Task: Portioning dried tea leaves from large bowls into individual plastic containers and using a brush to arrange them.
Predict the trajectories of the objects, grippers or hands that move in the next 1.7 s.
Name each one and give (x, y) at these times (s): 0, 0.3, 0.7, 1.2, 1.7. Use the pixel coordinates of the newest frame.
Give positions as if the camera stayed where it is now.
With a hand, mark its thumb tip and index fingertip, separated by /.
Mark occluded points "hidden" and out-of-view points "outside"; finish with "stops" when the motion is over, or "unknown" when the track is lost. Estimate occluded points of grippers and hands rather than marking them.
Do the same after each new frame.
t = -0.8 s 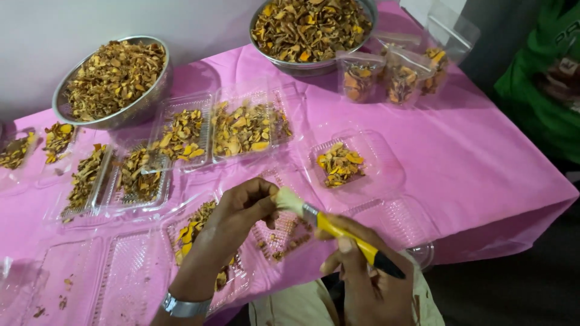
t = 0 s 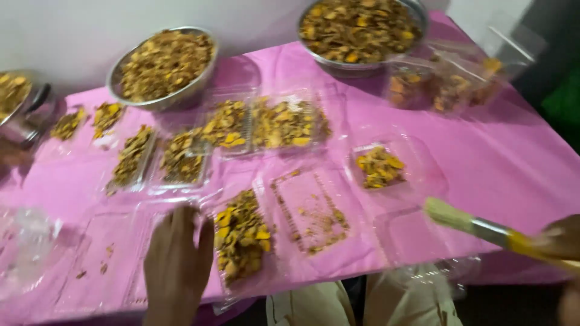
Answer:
yellow-handled brush: (507, 238) (344, 178) (308, 162) (318, 157) (364, 200)
open clear plastic clamshell container with dried leaves: (276, 225) (276, 225) (276, 225) (285, 231) (294, 251)
left hand: (217, 223)/(211, 212) (222, 296)/(201, 292) (173, 310)/(149, 287) (219, 304)/(202, 280) (242, 273)/(234, 253)
right hand: (569, 261)/(529, 235) (338, 197)/(322, 183) (288, 178)/(273, 175) (297, 180)/(298, 179) (331, 228)/(323, 197)

